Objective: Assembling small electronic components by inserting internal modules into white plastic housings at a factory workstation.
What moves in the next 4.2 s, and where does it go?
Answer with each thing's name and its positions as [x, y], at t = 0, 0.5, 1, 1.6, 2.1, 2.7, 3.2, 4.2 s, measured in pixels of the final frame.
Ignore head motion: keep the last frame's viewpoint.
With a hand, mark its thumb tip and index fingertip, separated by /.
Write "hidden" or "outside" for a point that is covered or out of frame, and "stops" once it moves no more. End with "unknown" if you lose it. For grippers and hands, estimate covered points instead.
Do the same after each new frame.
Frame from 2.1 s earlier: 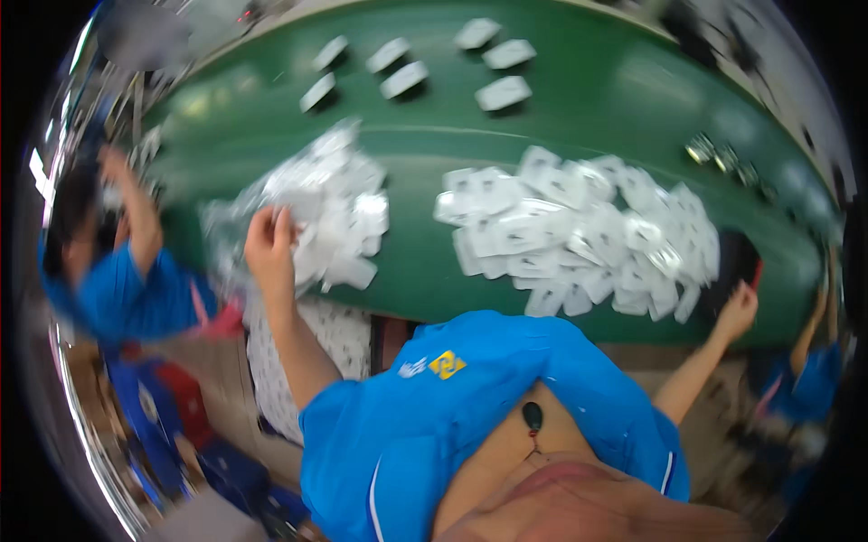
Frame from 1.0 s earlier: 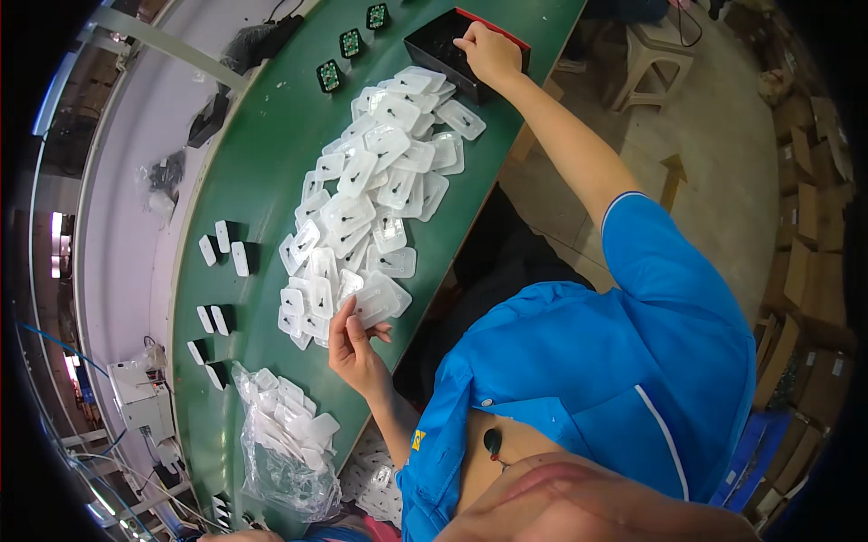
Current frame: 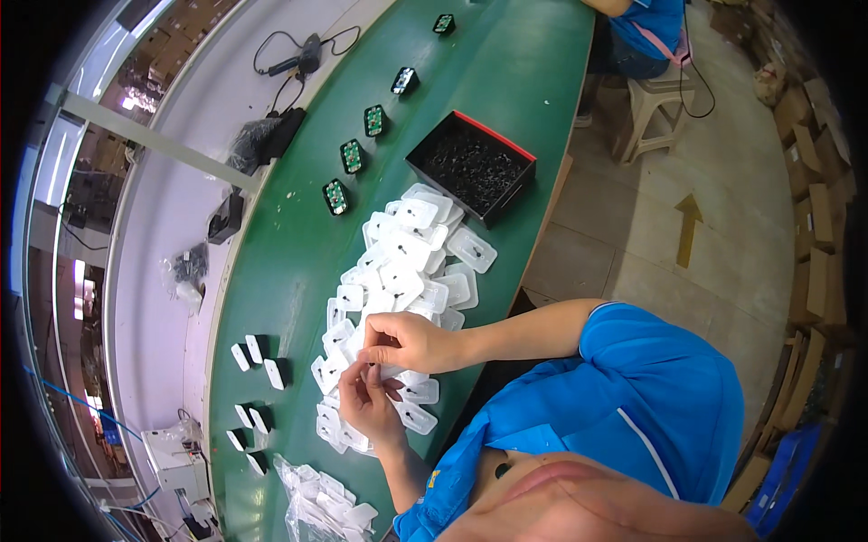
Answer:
translucent white plastic cover: [387, 371] [388, 398] [359, 399] [310, 400] [321, 384] [325, 378] [300, 363] [307, 361]
small black rubber plug: hidden [372, 393] [338, 396] [316, 386] [298, 378] [308, 366] stops
left hand: [369, 368]/[368, 362] [369, 399]/[368, 393] [339, 397]/[336, 390] [296, 400]/[291, 393] [307, 383]/[301, 375] [311, 377]/[308, 371] [302, 372]/[287, 362] [308, 374]/[299, 367]
right hand: [366, 357]/[377, 354] [383, 393]/[391, 390] [352, 393]/[354, 390] [294, 393]/[291, 392] [311, 372]/[308, 375] [318, 365]/[313, 362] [319, 366]/[317, 365] [314, 359]/[313, 347]

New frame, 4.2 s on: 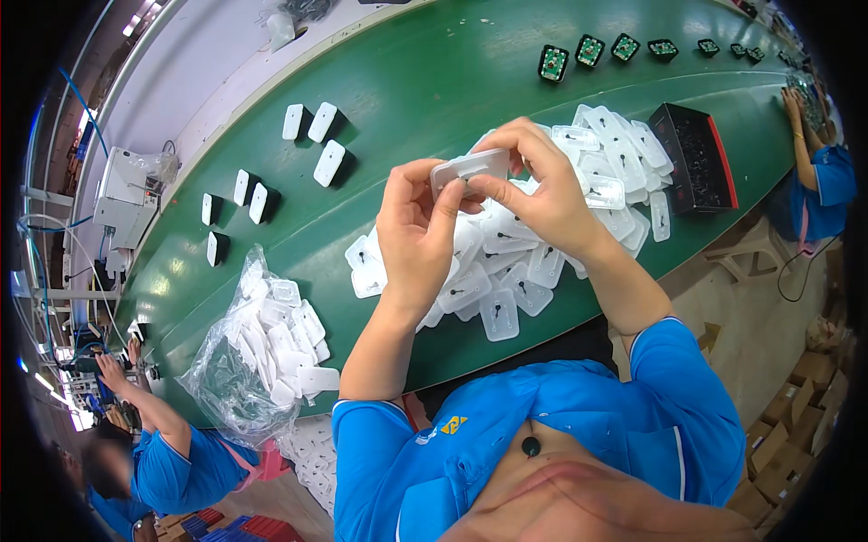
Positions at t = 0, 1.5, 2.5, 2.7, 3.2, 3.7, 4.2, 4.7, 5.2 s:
translucent white plastic cover: [469, 171] [433, 123] hidden hidden [433, 118] [433, 109] [423, 109] [393, 131] [393, 131]
black housing with circuit board: [553, 62] [504, 78] [430, 127] [428, 133] [432, 109] [442, 121] [426, 119] [406, 135] [406, 135]
small black rubber plug: [465, 178] [434, 122] hidden hidden hidden [433, 109] [424, 106] [393, 129] [393, 129]
left hand: [462, 187]/[449, 170] [423, 137]/[422, 114] [403, 156]/[421, 123] [401, 160]/[420, 127] [413, 131]/[409, 105] [425, 113]/[426, 115] [415, 121]/[403, 136] [316, 284]/[307, 290] [293, 403]/[278, 390]
right hand: [478, 176]/[490, 163] [508, 77]/[505, 61] [443, 127]/[428, 114] [445, 130]/[430, 119] [432, 109]/[421, 103] [433, 99]/[433, 91] [699, 60]/[692, 51] [696, 148]/[696, 144] [701, 149]/[703, 147]

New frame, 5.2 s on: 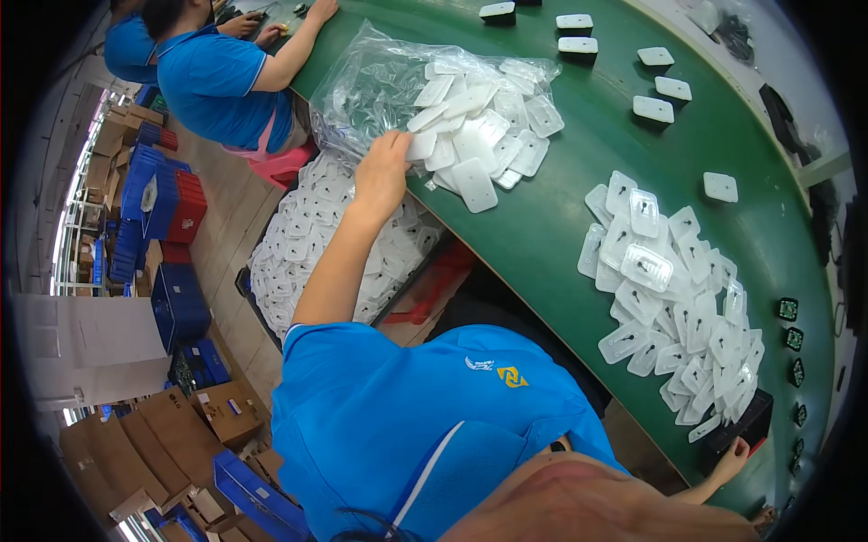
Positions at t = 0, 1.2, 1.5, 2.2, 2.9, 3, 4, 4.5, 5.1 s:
translucent white plastic cover: [419, 146] [417, 100] [666, 122] [810, 220] [811, 356] [812, 355] [803, 326] [819, 298] [820, 284]
small black rubber plug: hidden [692, 459] hidden hidden hidden hidden [777, 268] [791, 269] [784, 261]
left hand: [403, 162]/[409, 140] [396, 111]/[397, 106] [606, 106]/[614, 100] [803, 185]/[807, 149] [755, 282]/[783, 285] [756, 282]/[784, 285] [761, 259]/[778, 265] [772, 255]/[791, 247] [772, 256]/[792, 230]
right hand: [734, 442]/[735, 443] [689, 461]/[673, 462] [764, 341]/[749, 339] [691, 416]/[698, 401] [786, 316]/[805, 306] [786, 314]/[805, 304] [781, 293]/[785, 292] [787, 289]/[787, 291] [780, 279]/[781, 282]

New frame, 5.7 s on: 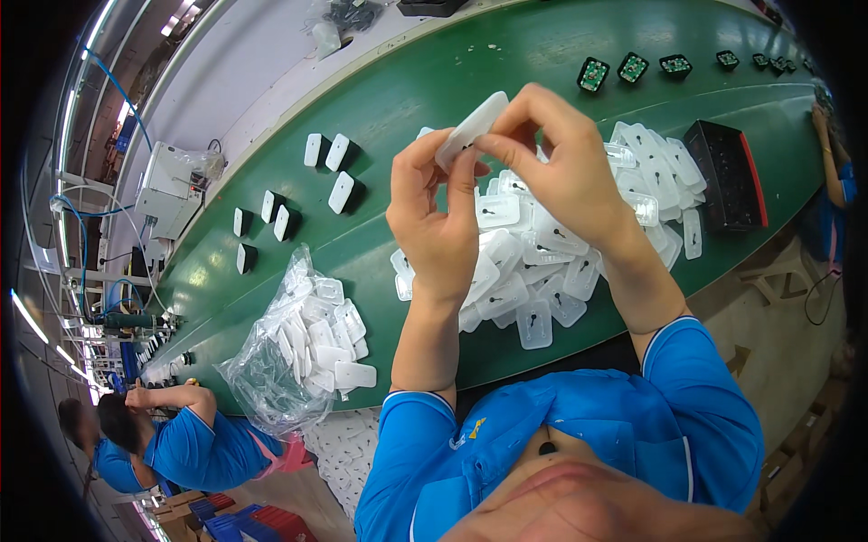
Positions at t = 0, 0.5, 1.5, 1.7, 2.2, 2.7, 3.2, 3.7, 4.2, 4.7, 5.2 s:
translucent white plastic cover: [471, 131] [514, 151] [516, 114] [521, 119] [525, 119] [518, 130] [515, 121] [511, 113] [495, 110] [484, 115] [484, 115]
black housing with circuit board: [593, 75] [593, 75] [580, 87] [569, 77] [541, 108] [518, 120] [517, 128] [511, 108] [506, 119] [498, 117] [498, 117]
small black rubber plug: [468, 146] [507, 160] [515, 109] [522, 113] hidden hidden hidden hidden [497, 103] [486, 111] [486, 111]
left hand: [473, 163]/[451, 135] [499, 173]/[488, 141] [513, 95]/[501, 92] [513, 115]/[500, 98] [505, 128]/[511, 99] [493, 135]/[511, 108] [494, 145]/[511, 116] [497, 119]/[492, 99] [490, 117]/[476, 127] [454, 180]/[431, 165] [279, 338]/[278, 336]
right hand: [491, 145]/[501, 139] [526, 165]/[535, 144] [567, 74]/[582, 77] [570, 74]/[570, 67] [561, 107]/[548, 93] [536, 116]/[523, 106] [532, 121]/[523, 114] [515, 95]/[509, 94] [568, 126]/[552, 109] [727, 164]/[727, 155] [728, 157]/[728, 154]

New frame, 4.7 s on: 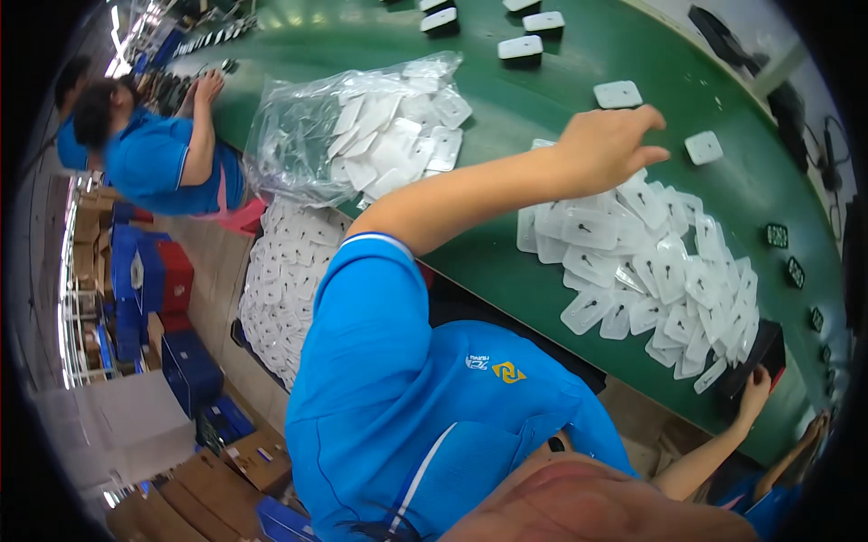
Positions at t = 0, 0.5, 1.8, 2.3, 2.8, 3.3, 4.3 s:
translucent white plastic cover: hidden [358, 111] [477, 84] [731, 235] [719, 202] [722, 217] [727, 164]
small black rubber plug: hidden hidden hidden [728, 245] [724, 190] [727, 198] [714, 169]
left hand: [655, 155]/[648, 124] [350, 106]/[350, 103] [463, 100]/[474, 75] [697, 239]/[728, 241] [702, 178]/[717, 179] [708, 192]/[717, 187] [705, 176]/[725, 136]
right hand: [756, 369]/[761, 364] [762, 366]/[763, 365] [776, 361]/[786, 350] [741, 259]/[754, 231] [734, 216]/[740, 213] [739, 223]/[745, 221] [718, 198]/[723, 206]

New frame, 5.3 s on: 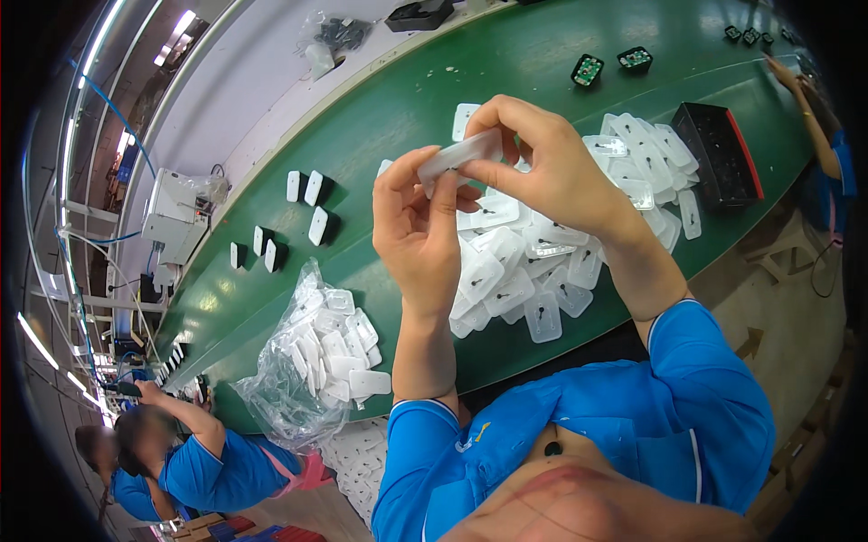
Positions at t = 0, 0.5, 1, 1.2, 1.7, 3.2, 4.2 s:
translucent white plastic cover: [460, 156] [460, 151] [521, 125] [523, 116] [529, 110] [529, 102] [518, 107]
black housing with circuit board: [586, 70] [586, 70] [586, 70] [582, 79] [586, 79] [528, 88] [539, 109]
small black rubber plug: [453, 169] [449, 154] [520, 119] [522, 110] [529, 109] hidden [520, 103]
left hand: [449, 180]/[427, 152] [438, 172]/[422, 145] [504, 101]/[506, 94] [518, 98]/[517, 94] [522, 118]/[521, 95] [507, 109]/[504, 94] [518, 108]/[508, 113]
right hand: [479, 168]/[485, 146] [472, 169]/[481, 143] [566, 51]/[589, 59] [559, 72]/[581, 79] [588, 91]/[575, 77] [525, 91]/[519, 86] [745, 233]/[742, 239]

